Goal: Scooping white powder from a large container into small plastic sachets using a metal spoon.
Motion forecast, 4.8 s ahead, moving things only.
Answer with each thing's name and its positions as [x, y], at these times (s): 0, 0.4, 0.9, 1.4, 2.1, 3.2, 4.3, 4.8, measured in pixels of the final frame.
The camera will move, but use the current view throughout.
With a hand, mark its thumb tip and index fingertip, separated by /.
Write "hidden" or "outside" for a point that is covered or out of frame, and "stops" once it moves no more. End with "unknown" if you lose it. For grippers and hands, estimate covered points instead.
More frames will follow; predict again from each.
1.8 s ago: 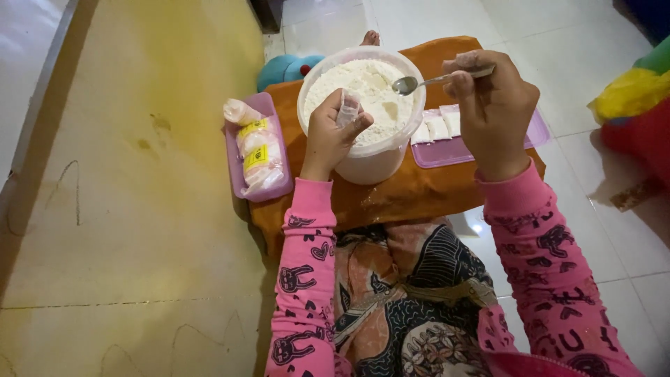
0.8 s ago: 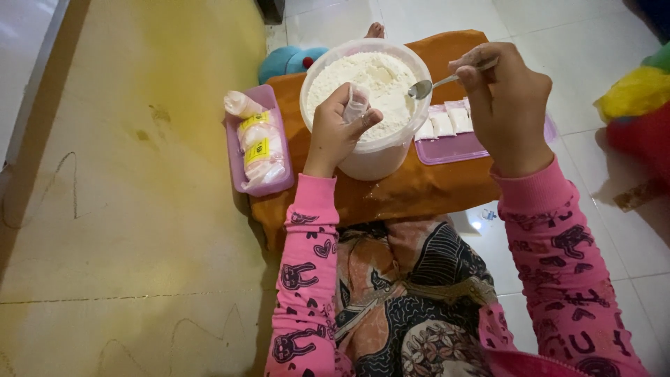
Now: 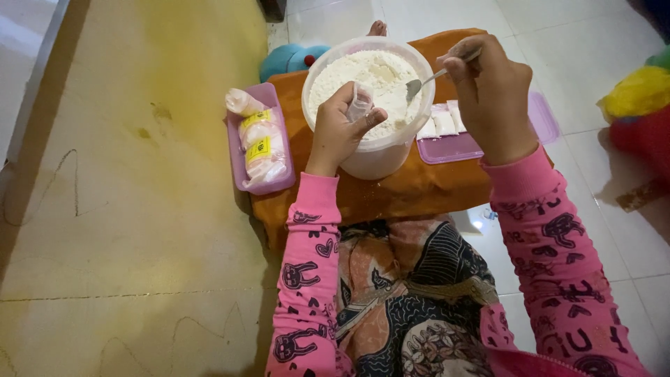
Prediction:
long metal spoon: [440, 73] [455, 63] [448, 62] [404, 95] [471, 54] [456, 79] [446, 83] [451, 78]
right hand: [446, 57]/[455, 55] [495, 33]/[498, 37] [492, 27]/[495, 27] [405, 91]/[408, 88] [535, 24]/[535, 23] [474, 69]/[492, 65] [458, 68]/[469, 66] [470, 56]/[483, 56]

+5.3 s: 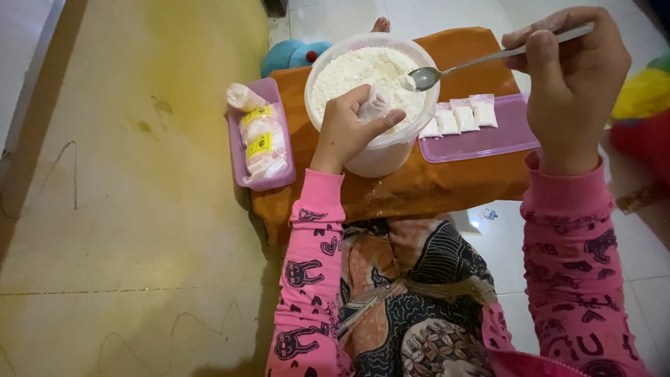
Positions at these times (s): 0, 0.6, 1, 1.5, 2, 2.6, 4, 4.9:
long metal spoon: [488, 59] [422, 93] [409, 100] [401, 108] [423, 99] [494, 62] [463, 69] [415, 91]
left hand: [401, 115]/[378, 117] [403, 118]/[382, 113] [403, 114]/[382, 109] [404, 115]/[380, 113] [403, 113]/[388, 105] [391, 104]/[378, 100] [394, 109]/[378, 105] [403, 115]/[376, 117]
right hand: [537, 28]/[547, 31] [440, 79]/[452, 77] [422, 99]/[430, 96] [414, 108]/[424, 106] [444, 100]/[454, 102] [549, 32]/[552, 30] [488, 48]/[498, 45] [431, 82]/[437, 80]

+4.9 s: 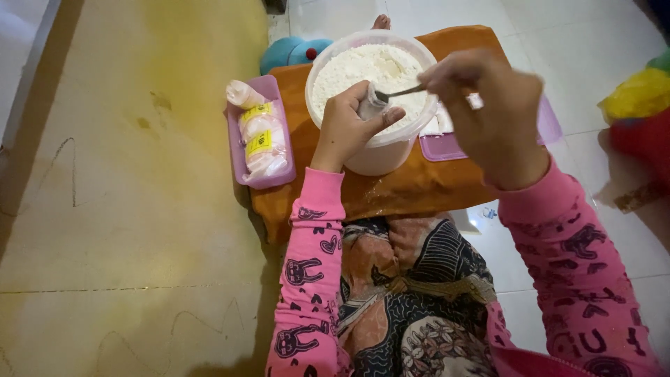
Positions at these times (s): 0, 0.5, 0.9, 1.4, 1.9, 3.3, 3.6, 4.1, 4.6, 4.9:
long metal spoon: [415, 89] [402, 103] [408, 102] [411, 104] [404, 108] [470, 67] [469, 70] [467, 72] [472, 71] [454, 77]
right hand: [431, 79]/[437, 77] [415, 103]/[423, 104] [423, 101]/[432, 102] [427, 103]/[437, 108] [416, 111]/[426, 110] [503, 55]/[522, 49] [498, 58]/[521, 55] [490, 65]/[512, 61] [486, 65]/[510, 60] [467, 74]/[483, 68]

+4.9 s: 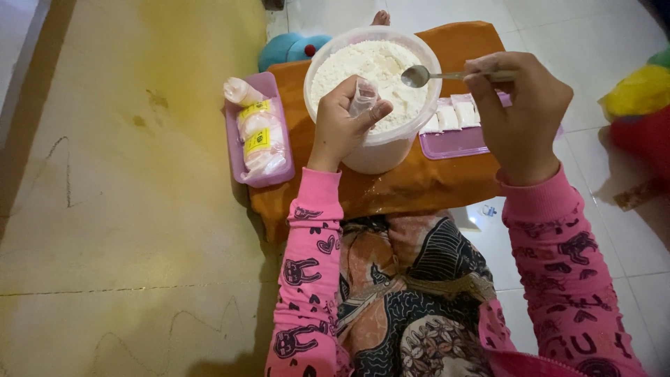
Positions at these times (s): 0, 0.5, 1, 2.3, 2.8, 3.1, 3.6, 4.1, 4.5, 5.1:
long metal spoon: [454, 75] [440, 78] [465, 64] [461, 77] [474, 69] [466, 74] [469, 74] [459, 84] [456, 88] [471, 76]
left hand: [392, 106]/[376, 104] [393, 107]/[376, 103] [399, 110]/[380, 107] [402, 112]/[379, 107] stops
right hand: [467, 72]/[484, 66] [449, 74]/[463, 66] [490, 57]/[505, 48] [501, 61]/[515, 66] [516, 53]/[527, 50] [498, 63]/[514, 57] [493, 67]/[513, 62] [475, 76]/[494, 73] [472, 79]/[489, 71] [502, 61]/[519, 55]

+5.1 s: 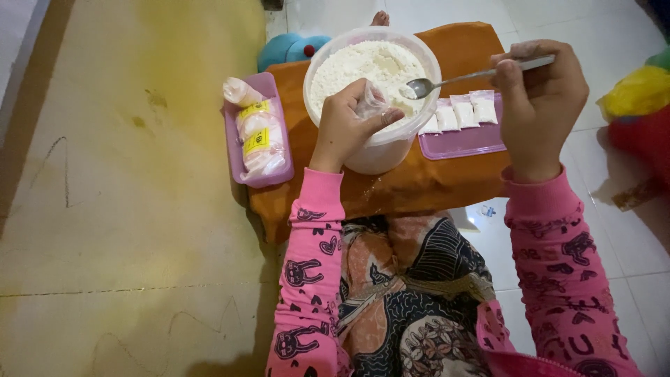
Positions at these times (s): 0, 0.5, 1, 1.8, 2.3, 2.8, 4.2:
long metal spoon: [471, 75] [470, 63] [410, 105] [430, 92] [472, 63] [468, 65] [455, 68]
right hand: [502, 60]/[519, 54] [510, 42]/[530, 35] [422, 101]/[434, 96] [457, 87]/[471, 91] [522, 46]/[535, 43] [499, 55]/[520, 48] [472, 62]/[489, 55]

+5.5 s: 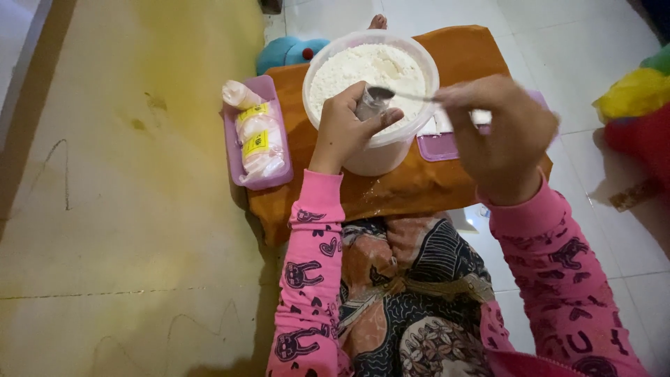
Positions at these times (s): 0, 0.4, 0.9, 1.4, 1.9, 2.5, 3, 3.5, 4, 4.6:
long metal spoon: [422, 98] [416, 33] [399, 43] [401, 41] [406, 41] stops
left hand: [403, 116]/[384, 107] [402, 112]/[375, 112] [401, 107]/[375, 107] [396, 102]/[372, 107] [397, 102]/[375, 106] [396, 103]/[370, 109] [396, 104]/[373, 106] [396, 104]/[369, 110] stops
right hand: [440, 92]/[448, 98] [454, 21]/[467, 14] [427, 31]/[435, 30] [431, 30]/[437, 25] stops

